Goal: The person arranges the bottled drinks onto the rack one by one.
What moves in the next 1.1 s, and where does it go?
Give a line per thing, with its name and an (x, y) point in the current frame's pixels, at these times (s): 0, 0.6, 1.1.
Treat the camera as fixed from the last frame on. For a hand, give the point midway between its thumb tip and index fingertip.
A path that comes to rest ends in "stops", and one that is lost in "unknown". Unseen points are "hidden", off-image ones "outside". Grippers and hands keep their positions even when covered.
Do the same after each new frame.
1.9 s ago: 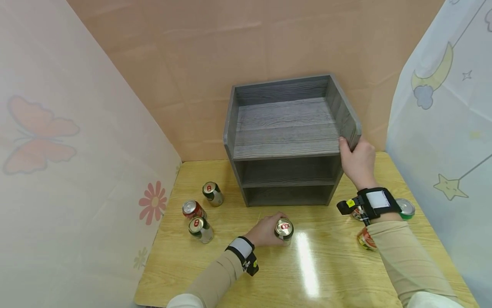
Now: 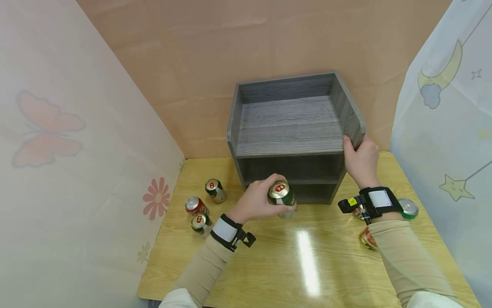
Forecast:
green and white drink can: (282, 198) (280, 188) (268, 159)
left hand: (294, 198) (290, 188) (279, 156)

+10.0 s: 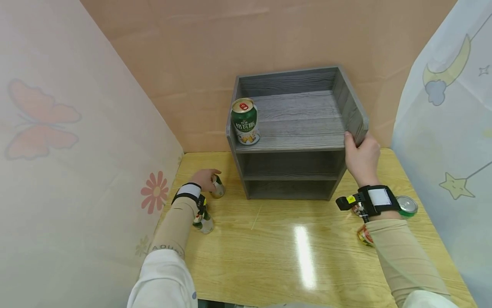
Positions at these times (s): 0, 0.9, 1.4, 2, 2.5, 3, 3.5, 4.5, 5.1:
green and yellow drink can: (216, 186) (218, 188) (219, 188) (217, 186) (213, 177) (208, 167) (200, 142) (191, 95) (202, 71)
left hand: (219, 182) (219, 187) (222, 189) (219, 183) (214, 173) (209, 158) (197, 131) (189, 82) (201, 57)

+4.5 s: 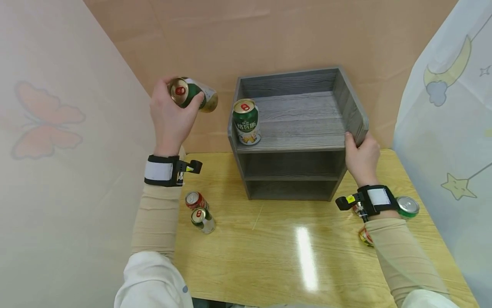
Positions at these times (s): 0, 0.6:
green and yellow drink can: (193, 95) (205, 72)
left hand: (191, 82) (203, 58)

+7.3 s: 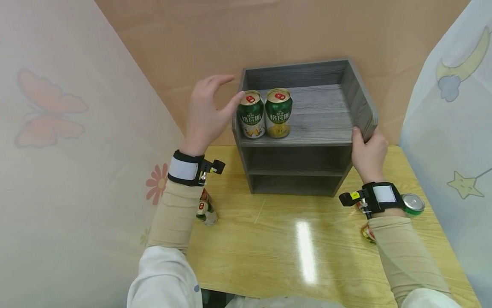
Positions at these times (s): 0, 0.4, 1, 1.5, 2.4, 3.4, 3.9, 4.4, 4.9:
red drink can: (204, 196) (204, 196) (204, 196) (204, 196) (203, 193) (204, 192) (204, 187) (208, 182) (214, 176)
left hand: (241, 83) (223, 102) (206, 148) (204, 182) (204, 193) (202, 193) (203, 185) (210, 178) (215, 172)

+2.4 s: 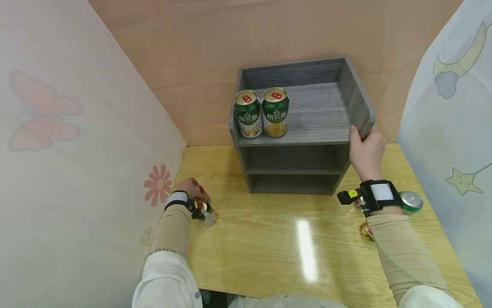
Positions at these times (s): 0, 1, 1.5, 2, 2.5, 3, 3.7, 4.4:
red drink can: (201, 193) (202, 193) (202, 188) (206, 182) (211, 177) (214, 174) (223, 175) (234, 175)
left hand: (203, 193) (201, 193) (201, 185) (208, 178) (214, 172) (217, 171) (225, 172) (237, 174)

